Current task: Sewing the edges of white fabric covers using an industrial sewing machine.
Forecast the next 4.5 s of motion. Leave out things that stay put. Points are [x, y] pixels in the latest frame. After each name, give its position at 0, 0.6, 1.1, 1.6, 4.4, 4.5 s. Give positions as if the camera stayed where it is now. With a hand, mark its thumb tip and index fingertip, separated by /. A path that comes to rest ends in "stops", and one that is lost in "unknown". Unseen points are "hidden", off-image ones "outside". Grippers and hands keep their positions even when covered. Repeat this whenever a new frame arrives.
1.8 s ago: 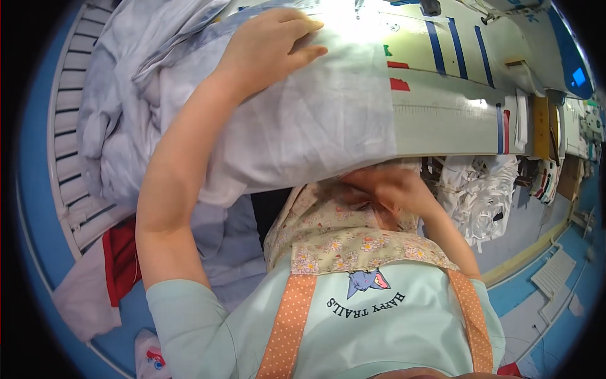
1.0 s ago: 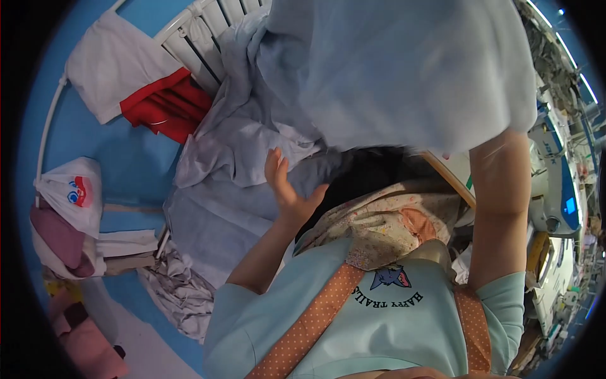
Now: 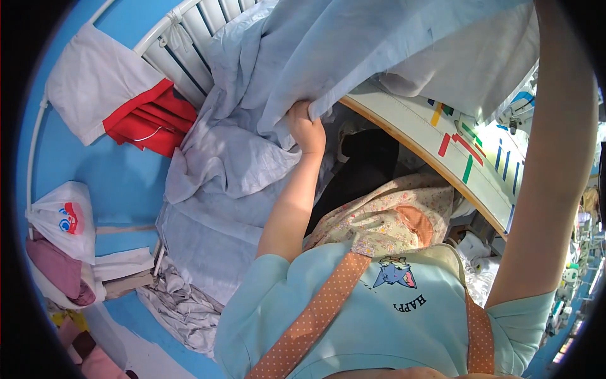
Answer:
pale bluish-white fabric cover: [298, 66] [301, 79] [300, 79] [302, 83] [289, 107] [301, 99]
left hand: [314, 107]/[310, 104] [304, 115]/[308, 116] [325, 117]/[314, 108] [323, 118]/[317, 111] [101, 63]/[118, 23] [229, 20]/outside

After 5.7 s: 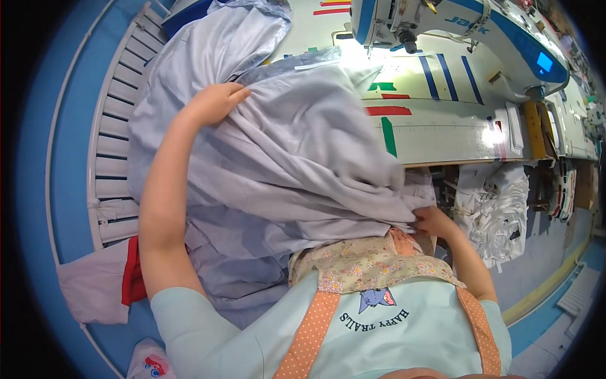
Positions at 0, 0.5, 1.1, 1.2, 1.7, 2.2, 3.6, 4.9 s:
pale bluish-white fabric cover: [270, 137] [282, 140] [295, 135] [291, 138] [290, 136] [289, 144] [296, 151] [284, 114]
left hand: [247, 94]/[243, 94] [242, 141]/[234, 102] [239, 128]/[239, 125] [235, 114]/[233, 112] [243, 117]/[243, 103] [247, 128]/[243, 128] [247, 124]/[245, 124] [262, 117]/[248, 94]
right hand: [414, 229]/[416, 228] [384, 243]/[373, 213] [398, 189]/[400, 180] [396, 200]/[398, 193] [379, 214]/[382, 206] [362, 218]/[359, 217] [387, 239]/[394, 245] [385, 192]/[379, 185]

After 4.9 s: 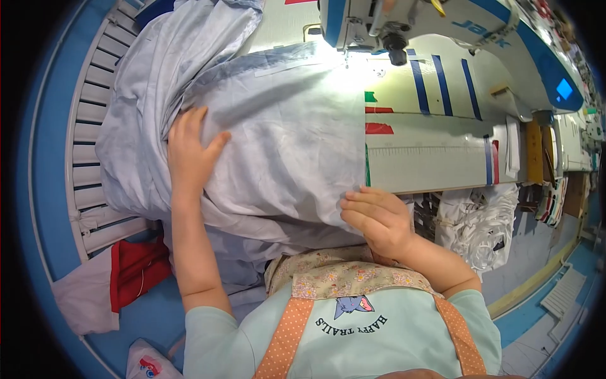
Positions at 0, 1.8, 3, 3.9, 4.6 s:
pale bluish-white fabric cover: [241, 133] [215, 201] [199, 263] [267, 306] [242, 315]
left hand: [221, 130]/[204, 107] [269, 253]/[267, 241] [218, 280]/[218, 279] outside/[353, 377] [349, 348]/[349, 344]
right hand: [355, 220]/[349, 214] [272, 246]/[269, 240] [214, 261]/[211, 259] [376, 347]/[365, 352] [379, 328]/[374, 334]

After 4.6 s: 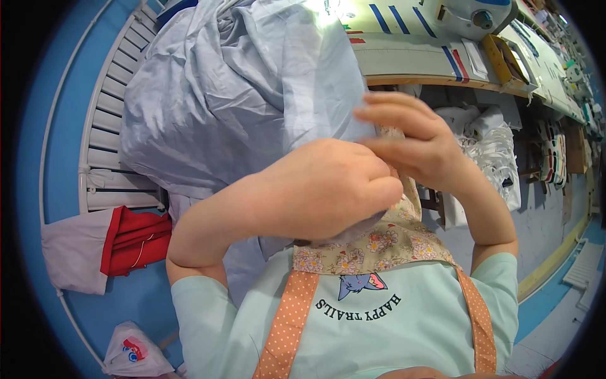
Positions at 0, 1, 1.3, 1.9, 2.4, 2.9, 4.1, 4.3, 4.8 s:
pale bluish-white fabric cover: [241, 104] [255, 67] [257, 65] [266, 55] [265, 52] [252, 69] [223, 156] [220, 149] [246, 115]
left hand: [361, 206]/[360, 197] [244, 80]/[238, 65] [246, 71]/[241, 70] [254, 32]/[248, 34] [256, 17]/[248, 18] [252, 3]/[246, 5] [249, 187]/[246, 183] [233, 184]/[230, 181] [363, 280]/[382, 281]
right hand: [385, 142]/[378, 130] [348, 159]/[344, 157] [353, 149]/[347, 144] [356, 120]/[345, 112] [349, 77]/[339, 68] [347, 48]/[335, 42] [316, 115]/[318, 106] [274, 146]/[275, 142] [391, 183]/[390, 127]

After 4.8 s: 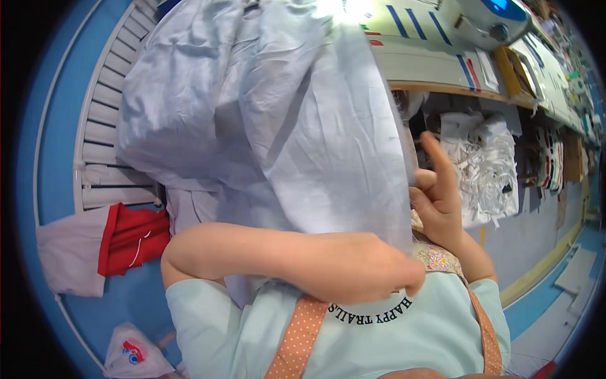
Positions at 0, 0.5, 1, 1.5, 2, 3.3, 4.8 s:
pale bluish-white fabric cover: [265, 118] [283, 124] [271, 107] [268, 63] [273, 52] [270, 53] [230, 145]
left hand: [385, 291]/[402, 290] [395, 286]/[406, 278] [319, 185]/[319, 158] [276, 77]/[274, 58] [282, 53]/[273, 37] outside [247, 164]/[247, 163]
right hand: [410, 194]/[413, 140] [404, 200]/[386, 191] [393, 181]/[383, 175] [363, 173]/[358, 172] [362, 148]/[358, 147] [364, 66]/[352, 57] [313, 125]/[313, 127]

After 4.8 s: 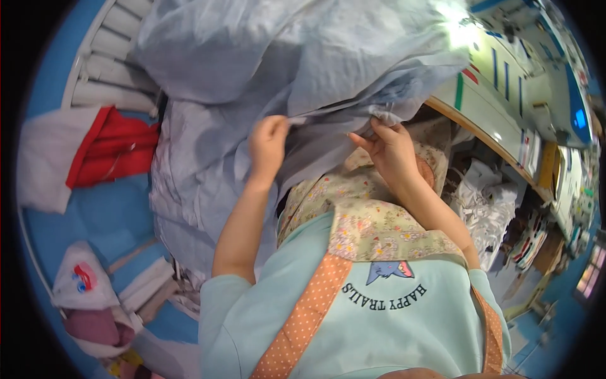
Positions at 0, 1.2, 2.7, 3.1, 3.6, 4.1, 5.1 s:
pale bluish-white fabric cover: [275, 90] [389, 95] [380, 23] [378, 25] [355, 35] [290, 86] [249, 122]
left hand: [283, 118]/[282, 117] [420, 240]/[426, 231] outside outside outside [295, 154]/[283, 123] [300, 152]/[295, 135]
right hand: [378, 116]/[374, 116] [465, 214]/[469, 211] [434, 149]/[435, 138] [451, 114]/[450, 99] [463, 76]/[459, 66] [427, 54]/[415, 55] [341, 126]/[334, 120]

